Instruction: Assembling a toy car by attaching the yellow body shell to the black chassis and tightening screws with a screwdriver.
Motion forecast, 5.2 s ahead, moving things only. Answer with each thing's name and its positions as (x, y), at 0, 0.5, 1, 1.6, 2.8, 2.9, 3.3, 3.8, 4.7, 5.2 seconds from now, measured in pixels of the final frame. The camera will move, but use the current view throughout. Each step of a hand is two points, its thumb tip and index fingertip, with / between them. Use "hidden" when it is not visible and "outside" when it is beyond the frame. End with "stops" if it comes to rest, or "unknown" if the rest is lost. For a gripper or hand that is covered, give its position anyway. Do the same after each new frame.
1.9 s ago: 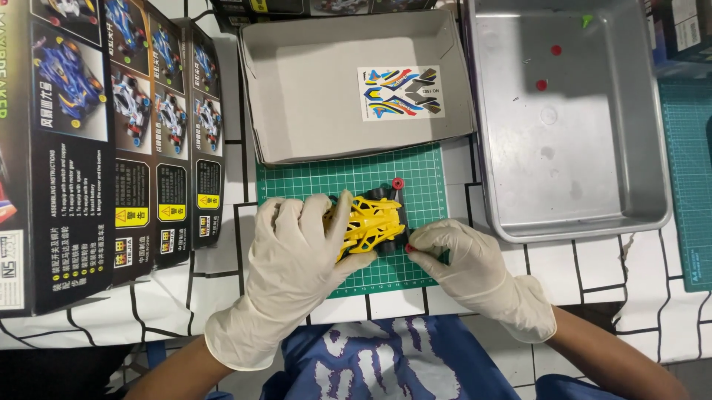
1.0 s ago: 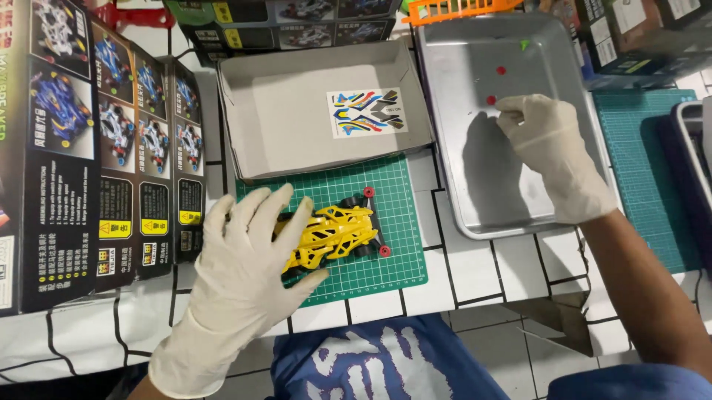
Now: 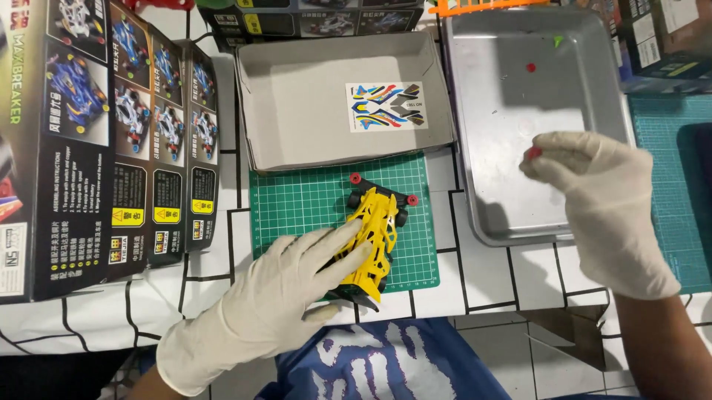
yellow toy car with black chassis: (369, 239) (369, 224) (368, 220) (369, 223) (381, 239) (379, 235) (356, 238) (348, 231) (347, 233) (354, 243)
red guide roller: (413, 200) (391, 167) (390, 166) (390, 166) (371, 172) (371, 170) (313, 187) (285, 206) (286, 208) (312, 189)
red guide roller: (534, 152) (413, 277) (408, 277) (409, 281) (439, 270) (437, 266) (422, 227) (402, 199) (402, 200) (419, 231)
red guide roller: (531, 68) (531, 68) (531, 68) (531, 68) (531, 66) (533, 65) (489, 140) (419, 260) (408, 264) (397, 292)
left hand: (334, 306)/(366, 248) (370, 281)/(367, 231) (370, 278)/(366, 228) (370, 280)/(367, 231) (338, 265)/(406, 235) (355, 272)/(420, 240) (370, 278)/(398, 221) (378, 271)/(378, 203) (377, 271)/(379, 206) (368, 238)/(389, 225)
right hand: (528, 160)/(533, 145) (411, 283)/(412, 266) (409, 282)/(411, 268) (408, 284)/(413, 271) (536, 64)/(531, 61) (535, 66)/(532, 64) (529, 131)/(537, 112) (417, 269)/(417, 256) (402, 272)/(410, 258) (520, 221)/(526, 201)

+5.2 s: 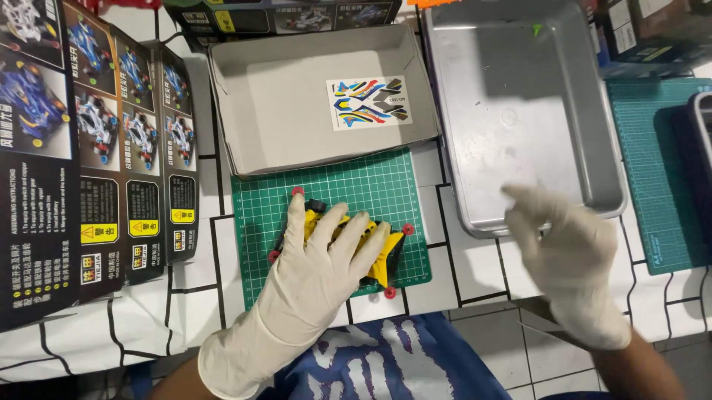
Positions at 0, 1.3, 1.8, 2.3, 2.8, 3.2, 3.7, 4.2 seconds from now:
red guide roller: (297, 192) (378, 188) (377, 195) stops
red guide roller: (408, 229) (377, 307) (367, 314) stops
left hand: (357, 239)/(378, 225) (364, 301)/(373, 250) (355, 304)/(368, 253) (357, 305)/(368, 253) (355, 306)/(366, 253) stops
right hand: (507, 214)/(512, 193) (472, 137)/(462, 123) (383, 192)/(377, 194) (385, 191)/(378, 192) (383, 191)/(377, 188) (388, 184)/(376, 185) (379, 192)/(377, 190) (383, 191)/(380, 193)

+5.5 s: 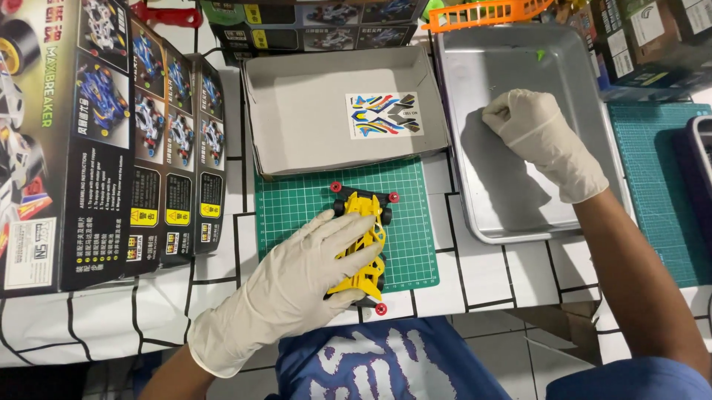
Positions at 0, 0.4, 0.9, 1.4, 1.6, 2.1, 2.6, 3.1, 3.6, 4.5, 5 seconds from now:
yellow toy car with black chassis: (358, 244) (359, 241) (353, 230) stops
red guide roller: (393, 197) (367, 185) (351, 173) stops
red guide roller: (380, 309) (410, 286) (408, 266) stops
left hand: (362, 298)/(377, 249) (388, 286)/(376, 237) (388, 267)/(368, 221) stops
right hand: (502, 119)/(501, 128) (450, 207)/(440, 206) (416, 260)/(412, 262) (416, 261)/(416, 267) (416, 266)/(412, 265) (414, 263)/(419, 269) (416, 266)/(414, 265) (412, 265)/(414, 264) (417, 262)/(425, 266) (419, 269)/(418, 270) (430, 264)/(427, 276)

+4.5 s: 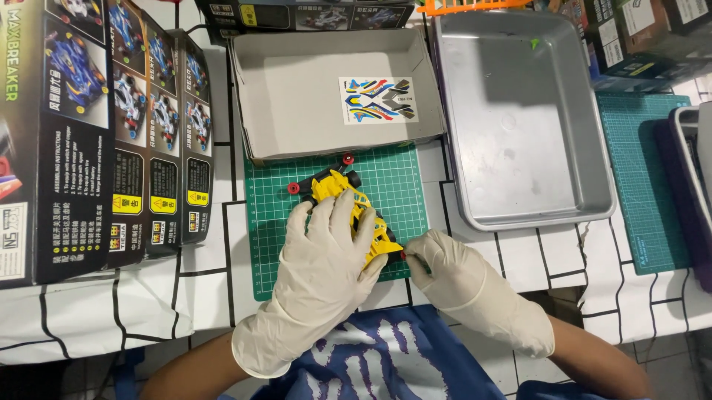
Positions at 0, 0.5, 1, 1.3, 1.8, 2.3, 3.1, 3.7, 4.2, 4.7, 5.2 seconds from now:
yellow toy car with black chassis: (349, 219) (350, 218) (346, 230) (354, 237) (352, 234) (358, 225) (360, 223) (361, 223) (360, 222) (360, 224) (355, 228)
red guide roller: (347, 159) (347, 159) (331, 171) (333, 178) (326, 173) (294, 211) (291, 215) (291, 215) (291, 215) (291, 215) (286, 236)
red guide roller: (403, 256) (403, 256) (407, 253) (416, 254) (412, 245) (403, 187) (402, 183) (402, 183) (402, 183) (402, 183) (388, 181)
red guide roller: hidden hidden hidden (377, 306) (376, 296) (418, 246) (421, 243) (421, 243) (421, 243) (421, 243) (417, 234)
left hand: (383, 257)/(366, 208) (383, 258)/(365, 209) (401, 270)/(359, 218) (370, 273)/(362, 218) (343, 268)/(380, 230) (384, 260)/(375, 205) (388, 257)/(374, 202) (387, 258)/(374, 203) (386, 259)/(374, 203) (386, 260)/(372, 203) (387, 259)/(362, 204)
right hand: (413, 256)/(413, 258) (425, 251)/(423, 263) (492, 160)/(505, 181) (503, 74)/(495, 69) (512, 59)/(504, 65) (444, 218)/(442, 230) (428, 236)/(428, 240) (426, 238)/(428, 242) (427, 244)/(424, 240) (435, 235)/(436, 250) (461, 216)/(446, 211)

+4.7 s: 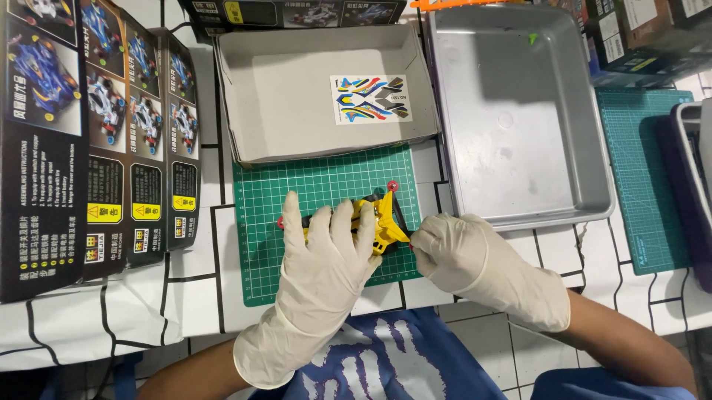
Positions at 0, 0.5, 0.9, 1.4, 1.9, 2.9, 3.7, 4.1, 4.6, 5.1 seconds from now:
yellow toy car with black chassis: (352, 228) (346, 231) (332, 228) (343, 235) (359, 220) stops
red guide roller: (280, 222) (276, 241) hidden hidden hidden hidden hidden hidden hidden hidden
red guide roller: (393, 186) (379, 183) (355, 176) (344, 175) (321, 167) stops
red guide roller: (413, 246) (410, 238) (399, 223) (399, 208) (382, 163) stops
left hand: (378, 264)/(363, 207) (380, 263)/(353, 208) (366, 259)/(346, 197) (351, 259)/(353, 199) (384, 233)/(347, 178) (383, 231)/(347, 176) (383, 231)/(347, 176) (383, 231)/(348, 177) (383, 232)/(350, 180) (376, 240)/(337, 184)
right hand: (428, 238)/(429, 254) (454, 220)/(440, 214) (508, 66)/(507, 75) (491, 71)/(483, 72) (405, 269)/(405, 268) (400, 277)/(402, 273) (407, 267)/(404, 278) (408, 273)/(403, 272) (413, 270)/(416, 286) (442, 228)/(438, 216)

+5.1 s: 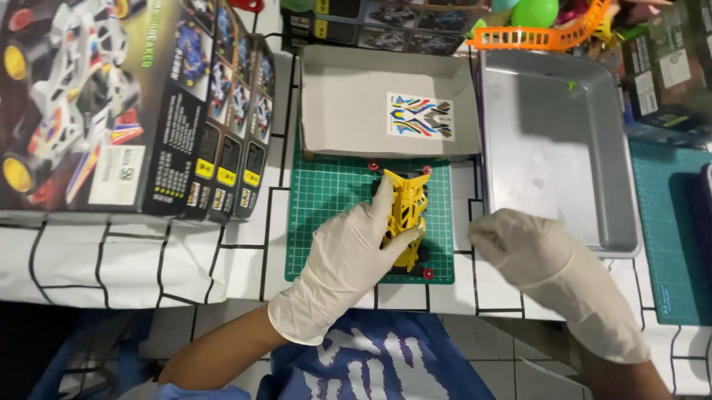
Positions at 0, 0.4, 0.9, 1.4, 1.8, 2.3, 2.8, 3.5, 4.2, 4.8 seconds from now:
yellow toy car with black chassis: (398, 219) (403, 220) (403, 220) (403, 220) (403, 220) (403, 220) (405, 231) (411, 223) (413, 233) (413, 233)
blue-handled screwdriver: hidden hidden hidden hidden (395, 277) (458, 230) (493, 163) (503, 144) (482, 150) (500, 139)
left hand: (415, 233)/(388, 178) (46, 294)/(85, 331) outside outside (396, 304)/(395, 288) (424, 229)/(429, 216) (422, 237)/(413, 196) (433, 228)/(415, 185) (467, 163)/(465, 147) (444, 157)/(455, 143)
right hand: (477, 232)/(473, 223) (535, 158)/(526, 155) (525, 166)/(518, 158) (522, 164)/(518, 154) (524, 243)/(509, 231) (488, 222)/(471, 210) (483, 167)/(479, 157) (498, 138)/(500, 164) (499, 136)/(466, 155) (519, 125)/(491, 142)

